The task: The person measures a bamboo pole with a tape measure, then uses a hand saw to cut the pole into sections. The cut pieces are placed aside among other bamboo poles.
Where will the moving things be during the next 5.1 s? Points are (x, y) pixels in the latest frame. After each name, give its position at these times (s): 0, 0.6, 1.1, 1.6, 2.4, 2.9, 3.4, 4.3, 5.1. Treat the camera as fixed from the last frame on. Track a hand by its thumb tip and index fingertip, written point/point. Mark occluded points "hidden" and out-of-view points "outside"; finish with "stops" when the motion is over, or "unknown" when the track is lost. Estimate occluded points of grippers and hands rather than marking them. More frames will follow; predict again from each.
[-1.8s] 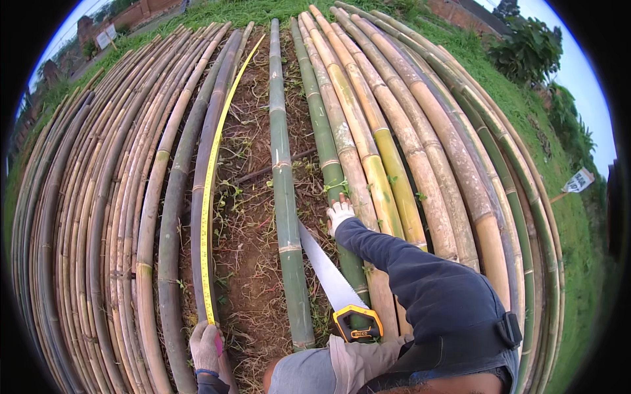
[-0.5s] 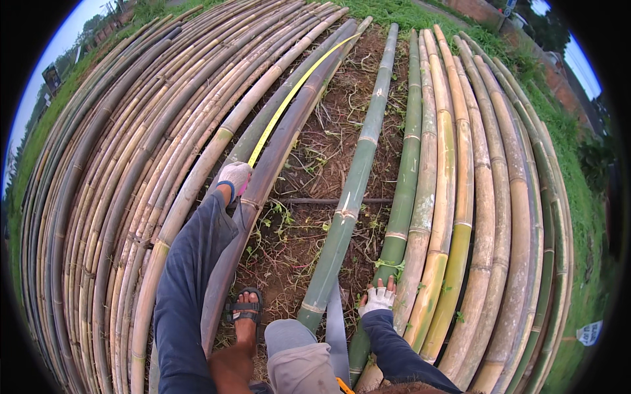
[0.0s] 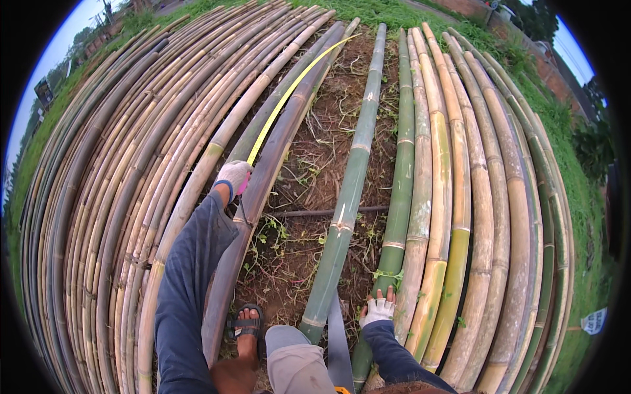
tape measure with yellow blade: (243, 180) (238, 178) (233, 190) (238, 183) (246, 181) (245, 183) (244, 189) (229, 238) (218, 342)
left hand: (249, 171)/(249, 172) (245, 164)/(245, 167) (240, 178)/(240, 180) (243, 167)/(245, 170) (251, 171)/(252, 173) (252, 173)/(249, 174) (251, 177)/(250, 179) (230, 236)/(229, 236) (219, 330)/(224, 330)

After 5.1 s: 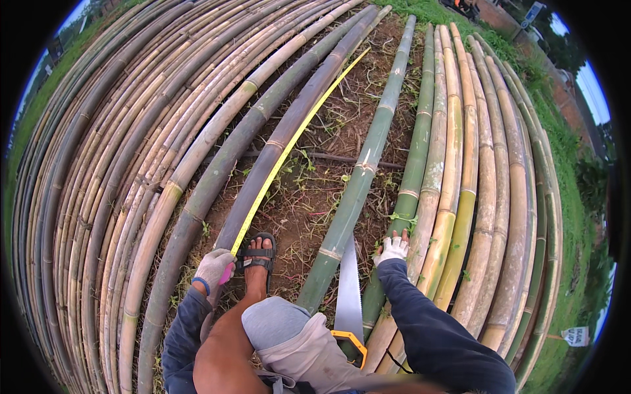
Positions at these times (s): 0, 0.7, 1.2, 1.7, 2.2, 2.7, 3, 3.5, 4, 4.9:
tape measure with yellow blade: (227, 270) (222, 259) (228, 270) (214, 262) (212, 262) (225, 212) (254, 143) (296, 74) (311, 70) (303, 77)
left hand: (231, 255)/(235, 258) (232, 243)/(234, 246) (234, 252)/(235, 253) (222, 249)/(223, 251) (219, 244)/(220, 245) (236, 196)/(237, 198) (265, 127)/(266, 132) (306, 65)/(305, 69) (317, 65)/(319, 68) (308, 74)/(307, 74)
right hand: (381, 250)/(386, 240) (375, 250)/(380, 239) (373, 251)/(378, 239) (372, 250)/(377, 239) (373, 251)/(378, 238) (371, 251)/(376, 239) (369, 255)/(376, 241) (370, 259)/(377, 246) (370, 262)/(376, 249) (366, 265)/(374, 250)

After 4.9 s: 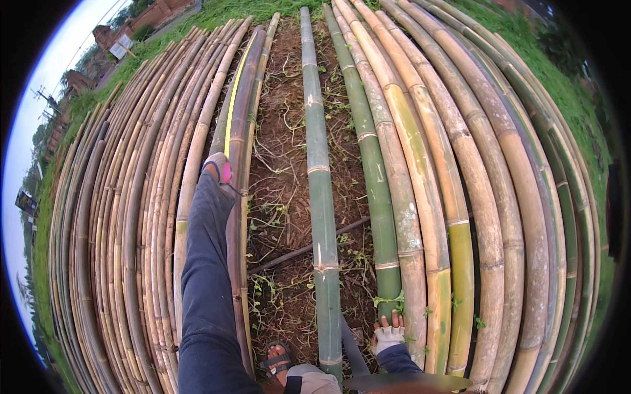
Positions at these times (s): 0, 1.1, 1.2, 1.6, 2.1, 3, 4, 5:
tape measure with yellow blade: (226, 171) (229, 179) (229, 181) (227, 205) (223, 301) outside outside outside
hand saw with orange and black handle: (355, 355) (355, 355) (355, 355) (355, 355) (355, 355) (355, 355) (355, 355) outside
left hand: (228, 165)/(228, 165) (232, 181)/(229, 178) (233, 182)/(230, 180) (229, 204)/(228, 207) (224, 287)/(227, 291) outside outside outside
right hand: (375, 339)/(376, 324) (375, 339)/(376, 328) (375, 339)/(375, 327) (377, 335)/(377, 323) (381, 326)/(379, 315) (380, 308)/(382, 295) (381, 294)/(384, 278) (392, 381)/(397, 371)

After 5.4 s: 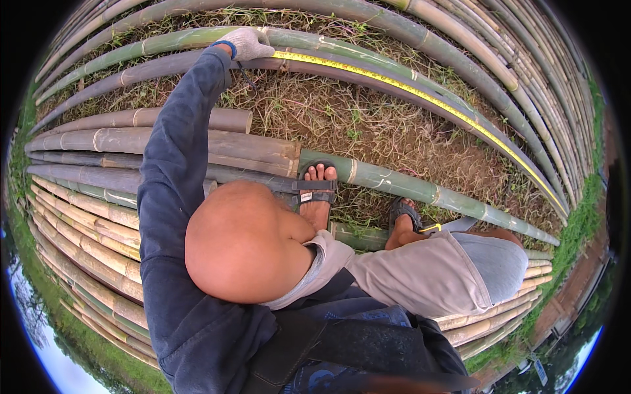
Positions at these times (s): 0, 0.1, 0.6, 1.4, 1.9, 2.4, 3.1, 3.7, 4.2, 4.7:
tape measure with yellow blade: (260, 47) (260, 47) (241, 44) (205, 50) (205, 52) (183, 59) stops
hand saw with orange and black handle: (449, 228) (458, 227) (549, 286) (312, 132) (271, 148) (246, 136) (218, 133) (202, 132) (200, 132) (204, 124)
left hand: (272, 51)/(263, 47) (272, 51)/(263, 46) (251, 46)/(238, 40) (214, 49)/(200, 45) (212, 52)/(201, 48) (191, 57)/(182, 53) stops
right hand: (422, 241)/(422, 241) (426, 247)/(425, 246) (522, 352)/(527, 339) (343, 237)/(364, 212) (303, 250)/(315, 236) (291, 234)/(305, 216) (267, 225)/(274, 203) (251, 225)/(254, 193) (246, 228)/(255, 187) (247, 221)/(251, 190)

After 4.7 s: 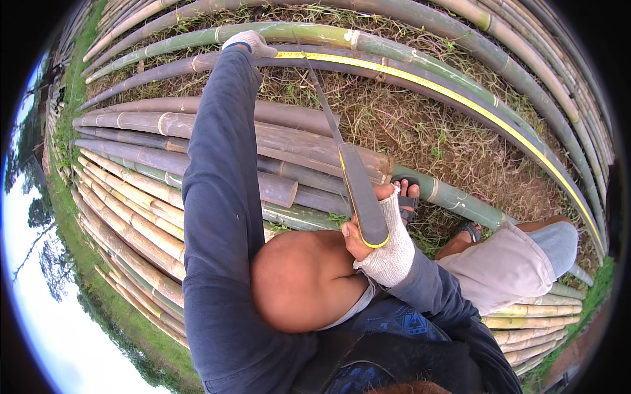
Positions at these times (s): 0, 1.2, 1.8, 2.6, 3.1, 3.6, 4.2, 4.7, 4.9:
tape measure with yellow blade: (264, 50) (458, 172) (455, 164) (430, 161) (415, 160) stops
hand saw with orange and black handle: (338, 138) (554, 192) hidden (577, 337) (580, 259) (554, 241) (551, 241) (544, 234) (526, 225)
dark purple-grey bamboo pole: (380, 75) (380, 75) (380, 75) (380, 75) (380, 69) (359, 72) (476, 110) (519, 143) (517, 142)
left hand: (273, 54)/(263, 48) (467, 183)/(463, 165) (460, 174)/(463, 155) (432, 169)/(448, 135) (321, 74)/(322, 44) (249, 44)/(256, 53) (412, 71)/(406, 77) (489, 121)/(480, 132) (487, 137)/(477, 128)
right hand: (347, 235)/(355, 205) (533, 288)/(547, 264) outside outside/(527, 393) (560, 318)/(564, 308) (555, 265)/(555, 262) (513, 295)/(516, 293) (514, 264)/(519, 264) (497, 232)/(508, 232)

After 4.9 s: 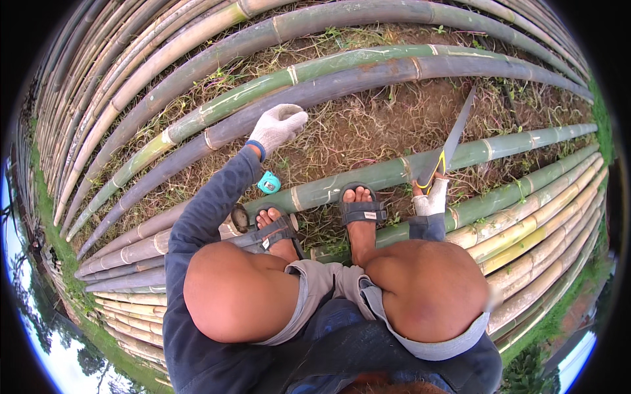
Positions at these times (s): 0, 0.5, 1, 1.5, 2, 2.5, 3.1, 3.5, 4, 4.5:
hand saw with orange and black handle: (449, 146) (435, 145) (443, 147) (475, 157) (346, 120) (339, 107) (342, 109) (353, 134) (360, 146) (344, 93)
dark purple-grey bamboo pole: (350, 81) (347, 82) (357, 58) (344, 60) (343, 60) (352, 57) (352, 56) (353, 57) (357, 56) (352, 54)
left hand: (302, 114)/(299, 110) (275, 130)/(265, 95) (255, 104)/(252, 75) (264, 99)/(260, 71) (262, 99)/(260, 71) (253, 104)/(256, 73) (318, 81)/(321, 54) (317, 81)/(321, 54) (318, 80)/(318, 50) (310, 80)/(297, 56)
right hand: (416, 179)/(431, 170) (387, 188)/(404, 176) (385, 186)/(404, 175) (445, 209)/(454, 199) (349, 185)/(358, 168) (346, 171)/(353, 150) (349, 176)/(355, 148) (354, 187)/(354, 165) (368, 207)/(372, 185) (356, 162)/(364, 139)

